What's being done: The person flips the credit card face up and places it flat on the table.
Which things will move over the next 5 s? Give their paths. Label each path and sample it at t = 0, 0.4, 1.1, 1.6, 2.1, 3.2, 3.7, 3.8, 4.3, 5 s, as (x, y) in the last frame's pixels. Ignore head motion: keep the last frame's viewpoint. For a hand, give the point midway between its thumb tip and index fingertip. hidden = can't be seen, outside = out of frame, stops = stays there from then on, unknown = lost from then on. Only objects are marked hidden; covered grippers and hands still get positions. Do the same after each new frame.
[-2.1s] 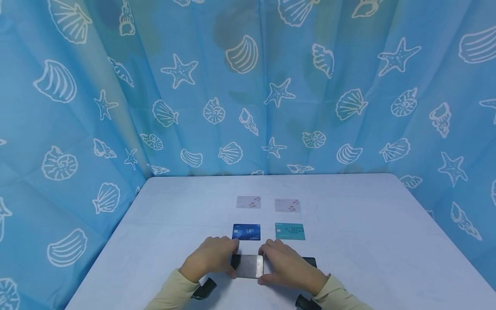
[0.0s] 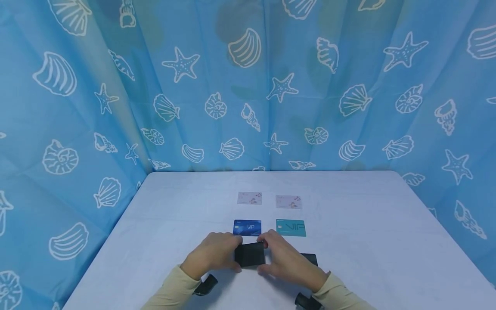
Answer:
black credit card: (250, 255) (250, 253) (251, 252) (251, 251) (252, 249) (256, 248) (258, 248) (258, 248) (256, 247) (251, 244)
left hand: (245, 254) (252, 250) (259, 249) (259, 248) (261, 248) (264, 245) (265, 245) (264, 245) (262, 237) (252, 237)

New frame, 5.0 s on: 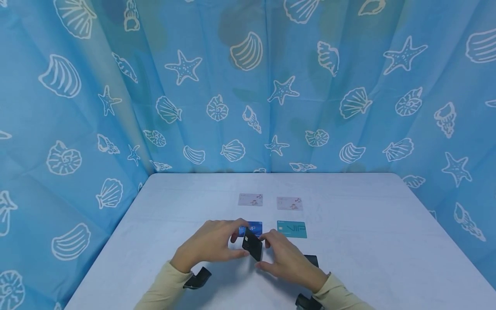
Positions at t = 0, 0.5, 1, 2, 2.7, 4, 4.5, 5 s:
black credit card: (252, 245) (249, 244) (247, 246) (246, 258) (246, 260) (246, 260) (243, 254) (243, 254)
left hand: (253, 238) (248, 237) (244, 239) (240, 255) (240, 257) (241, 257) (247, 234) (259, 221)
right hand: (260, 248) (260, 248) (261, 248) (258, 258) (258, 260) (260, 255) (272, 228) (290, 217)

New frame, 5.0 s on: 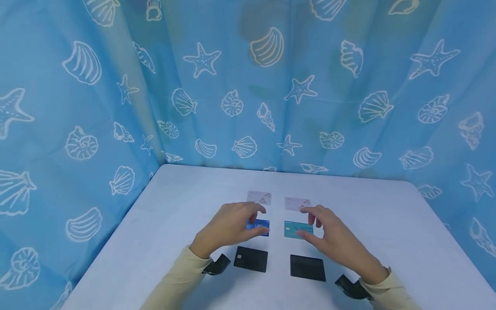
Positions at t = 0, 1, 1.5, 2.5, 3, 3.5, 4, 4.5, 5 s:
black credit card: (308, 268) (308, 268) (308, 268) (320, 265) (321, 263) (324, 263) (325, 263) stops
left hand: (269, 220) (299, 239) (299, 248) (297, 261) stops
right hand: (300, 219) (308, 243) (309, 259) (310, 263) (311, 262) (313, 263) (316, 265) (319, 264) (318, 261)

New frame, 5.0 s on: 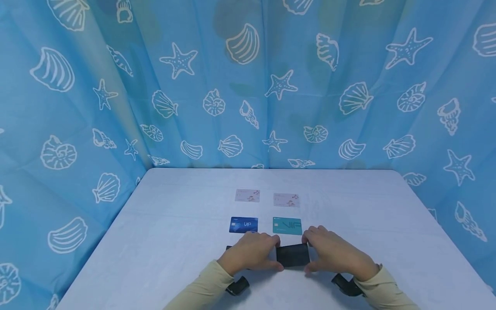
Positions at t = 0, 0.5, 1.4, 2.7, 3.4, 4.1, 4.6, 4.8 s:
black credit card: (293, 255) (293, 253) (290, 251) (292, 249) (296, 246) (296, 243) (295, 242) (295, 239)
left hand: (284, 254) (290, 249) (297, 249) (299, 247) (301, 242) (301, 240) (298, 237) (298, 234)
right hand: (305, 255) (303, 253) (296, 251) (297, 252) (289, 248) (286, 242) (291, 245) (293, 244)

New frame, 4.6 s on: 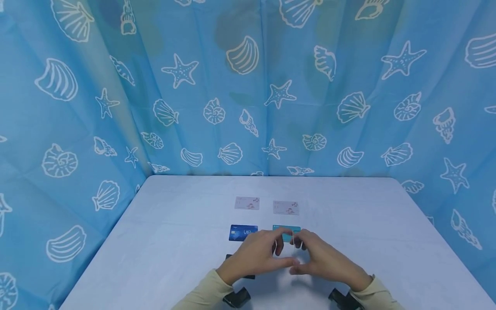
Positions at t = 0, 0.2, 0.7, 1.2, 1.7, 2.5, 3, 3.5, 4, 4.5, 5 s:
black credit card: (295, 250) (295, 246) (294, 246) (294, 245) (293, 246) (292, 252) (291, 258) (291, 263) (291, 266) stops
left hand: (298, 244) (297, 241) (295, 238) (290, 239) (286, 241) (285, 249) (284, 253) (285, 259) (285, 262) stops
right hand: (291, 252) (293, 252) (297, 254) (299, 252) (302, 250) (304, 254) (304, 260) (304, 263) stops

